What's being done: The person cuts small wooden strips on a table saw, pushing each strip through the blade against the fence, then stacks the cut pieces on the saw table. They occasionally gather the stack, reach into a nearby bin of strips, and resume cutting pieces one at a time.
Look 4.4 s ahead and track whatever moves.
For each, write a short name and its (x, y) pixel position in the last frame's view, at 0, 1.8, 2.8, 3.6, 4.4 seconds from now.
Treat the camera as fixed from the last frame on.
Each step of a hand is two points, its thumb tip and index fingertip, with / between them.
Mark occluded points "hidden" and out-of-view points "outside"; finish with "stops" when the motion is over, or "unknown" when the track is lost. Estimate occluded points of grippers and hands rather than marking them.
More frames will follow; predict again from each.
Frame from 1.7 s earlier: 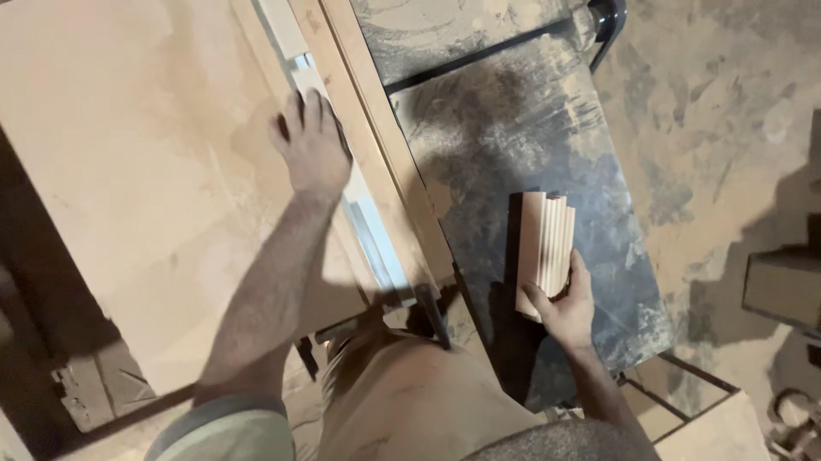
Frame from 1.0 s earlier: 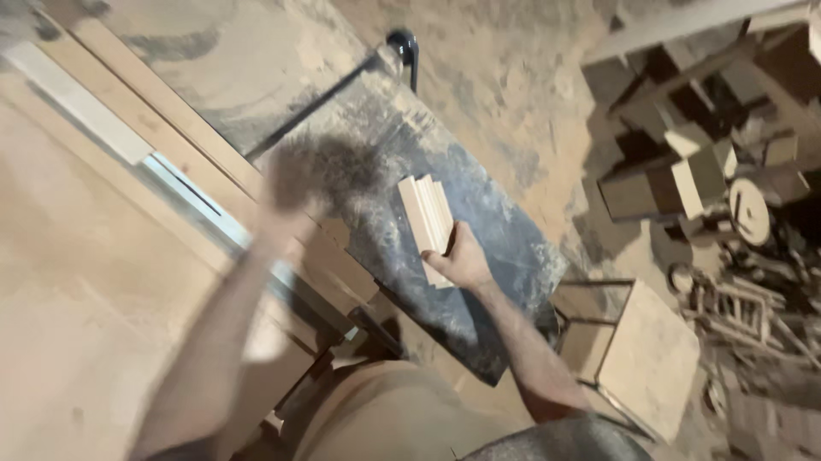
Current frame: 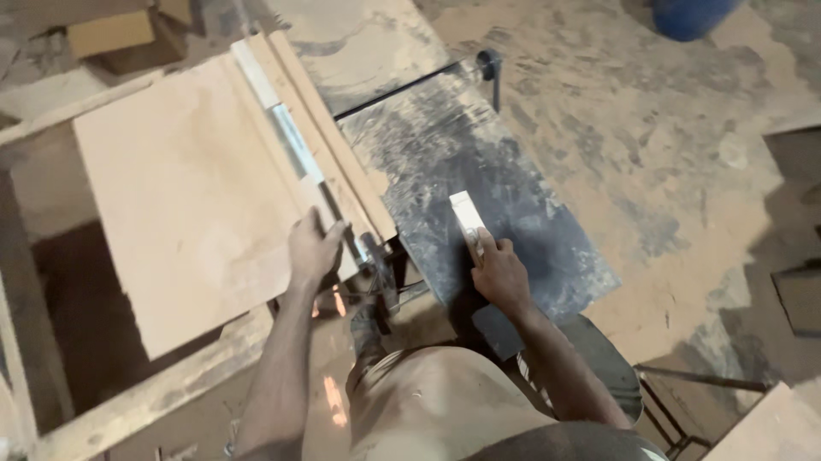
small bundle of wooden strips: (472, 234) (469, 226) (471, 235) (476, 251) (493, 252)
pale wooden strip: (328, 230) (251, 67) (251, 67) hidden hidden
pale wooden strip: hidden hidden (318, 218) (308, 172) (250, 56)
left hand: (341, 225)/(325, 226) (379, 189)/(388, 176) (314, 211)/(317, 200) (331, 221)/(320, 202) (265, 73)/(260, 62)
right hand: (474, 271)/(484, 227) (462, 253)/(473, 235) (484, 278)/(489, 250) (487, 288)/(491, 265) (495, 289)/(513, 269)

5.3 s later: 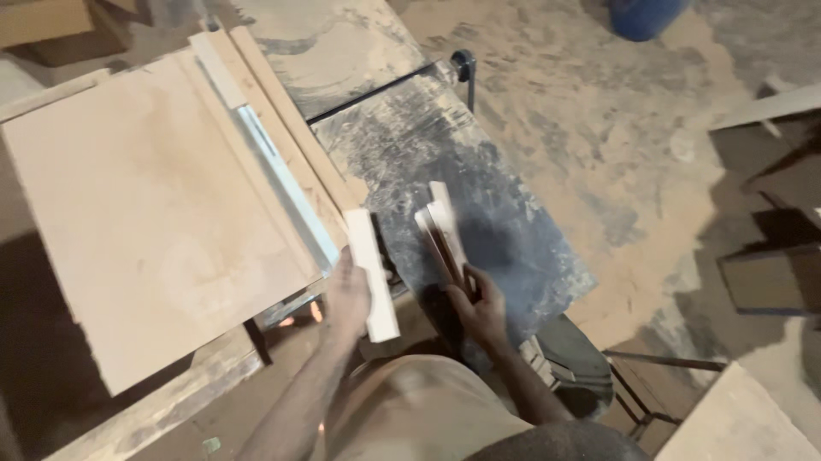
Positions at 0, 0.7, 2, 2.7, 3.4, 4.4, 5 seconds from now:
small bundle of wooden strips: (448, 243) (450, 262) (450, 243) (449, 264) (446, 276) (428, 247) (456, 258)
pale wooden strip: (372, 275) (316, 232) (212, 67) (212, 67) (212, 67) hidden hidden
pale wooden strip: hidden hidden hidden (312, 248) (290, 199) (211, 63) (211, 63)
left hand: (357, 270)/(357, 248) (321, 236)/(308, 217) (414, 251)/(412, 229) (311, 240)/(285, 220) (297, 198)/(280, 179) (363, 218)/(382, 208) (311, 278)/(320, 256)
right hand: (453, 289)/(463, 269) (463, 301)/(470, 281) (458, 275)/(449, 261) (465, 299)/(468, 277) (468, 307)/(466, 285) (436, 273)/(430, 261) (465, 295)/(472, 278)

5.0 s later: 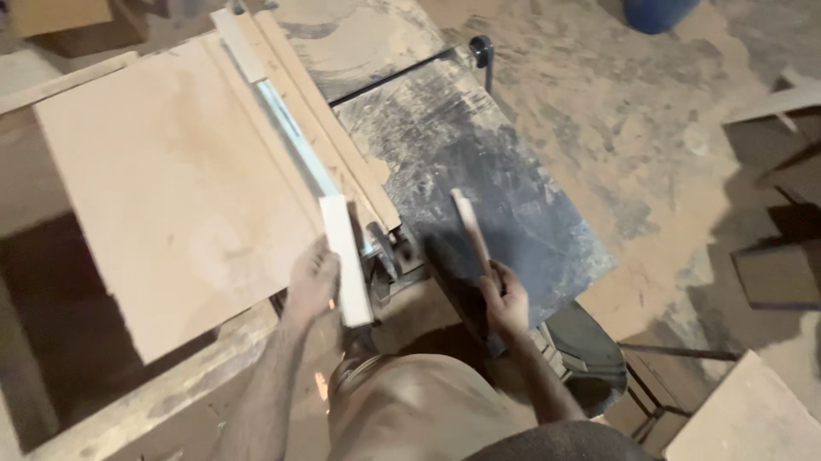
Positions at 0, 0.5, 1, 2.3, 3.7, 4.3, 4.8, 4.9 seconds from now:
small bundle of wooden strips: (475, 241) (461, 245) (449, 252) (430, 219) hidden hidden hidden hidden
pale wooden strip: (345, 260) (328, 217) (340, 219) (237, 37) (237, 37) hidden hidden hidden
pale wooden strip: hidden hidden hidden hidden (293, 130) (241, 50) (245, 39) (245, 39)
pale wooden strip: hidden hidden hidden hidden (462, 262) (473, 243) (442, 222) (395, 257)
left hand: (333, 256)/(342, 236) (330, 223)/(338, 200) (341, 218)/(327, 200) (383, 193)/(383, 182) (302, 163)/(286, 143) (240, 61)/(235, 59) (383, 238)/(394, 236) (399, 253)/(416, 264)
right hand: (483, 277)/(490, 261) (473, 279)/(478, 264) (468, 288)/(466, 269) (447, 256)/(432, 250) (473, 293)/(476, 270) (477, 279)/(493, 260) (442, 271)/(458, 245) (426, 280)/(422, 260)

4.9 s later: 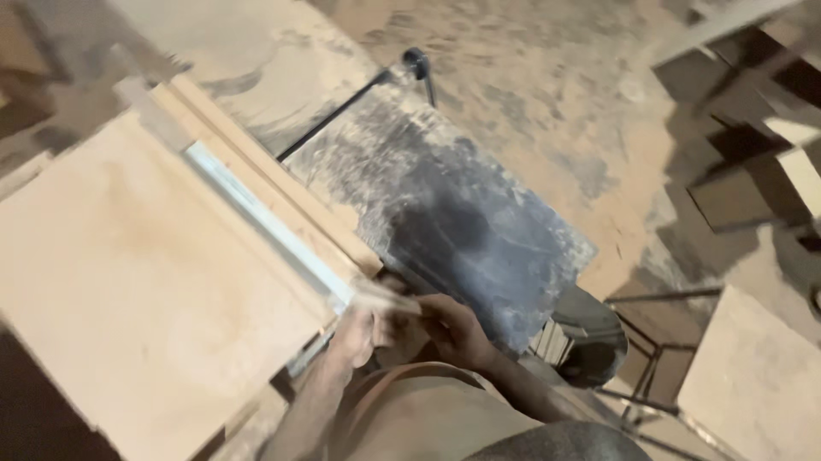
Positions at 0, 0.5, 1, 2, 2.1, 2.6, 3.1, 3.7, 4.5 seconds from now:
pale wooden strip: (382, 300) (320, 298) (316, 268) hidden hidden hidden hidden hidden hidden
large bundle of wooden strips: hidden hidden hidden hidden hidden (543, 340) (543, 340) (543, 340) (516, 380)
left hand: (384, 292)/(404, 296) (305, 284)/(278, 266) (309, 263)/(291, 246) unknown
right hand: (420, 318)/(411, 299) (433, 320)/(428, 296) (439, 317)/(437, 292) (440, 323)/(438, 292) (433, 323)/(435, 293) (546, 404)/(553, 386) (548, 447)/(550, 434) (575, 347)/(583, 354) (521, 376)/(523, 383)

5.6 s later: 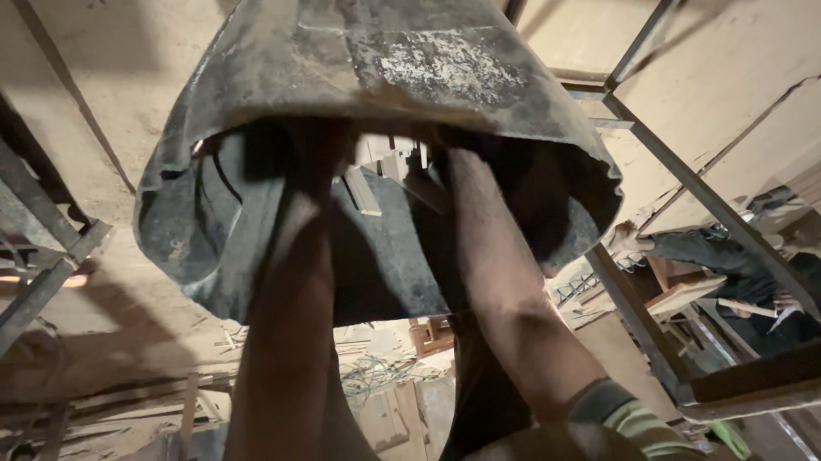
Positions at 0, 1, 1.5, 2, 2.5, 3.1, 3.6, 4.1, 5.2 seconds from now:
large bundle of wooden strips: (385, 160) (346, 171) (335, 251) outside hidden outside outside outside outside
left hand: (359, 98)/(342, 79) (348, 126)/(343, 91) (350, 284)/(321, 204) outside unknown
right hand: (399, 119)/(413, 109) (347, 143)/(343, 138) (369, 332)/(388, 171) outside unknown

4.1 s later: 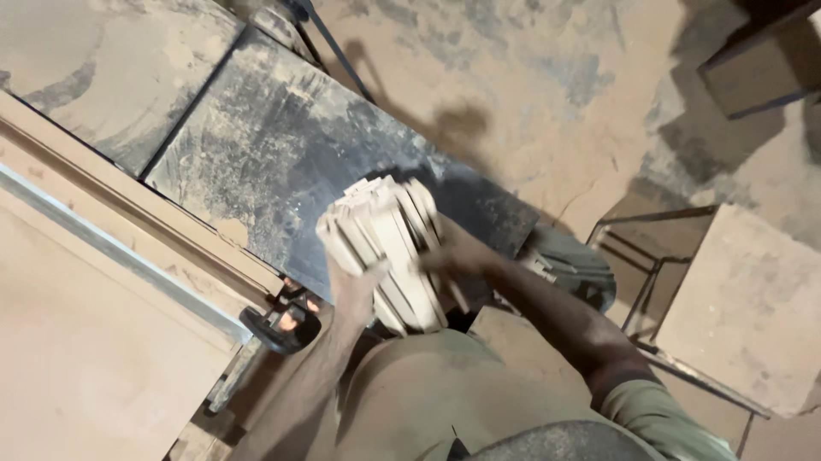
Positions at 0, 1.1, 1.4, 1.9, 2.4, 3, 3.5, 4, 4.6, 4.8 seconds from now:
large bundle of wooden strips: (389, 254) (419, 245) (410, 246) (401, 245) (400, 246) (398, 235) (395, 244) (404, 245) (410, 238) (414, 232)
pale wooden strip: hidden hidden hidden (358, 256) (335, 284) (231, 285) (235, 290) (224, 301) stops
left hand: (388, 264)/(359, 232) (393, 252)/(394, 238) (381, 260)/(375, 252) (359, 243)/(345, 237) (319, 274)/(297, 254) (211, 277)/(204, 276) (234, 289)/(215, 275) (231, 325)/(198, 317) (389, 285)/(372, 262) (401, 281)/(385, 258)
right hand: (416, 268)/(413, 223) (412, 259)/(450, 170) (408, 261)/(444, 168) (388, 272)/(407, 165) (387, 268)/(402, 158) (386, 254)/(404, 153) (391, 261)/(403, 153) (426, 255)/(455, 174) (421, 257)/(445, 162) (425, 251)/(446, 156)

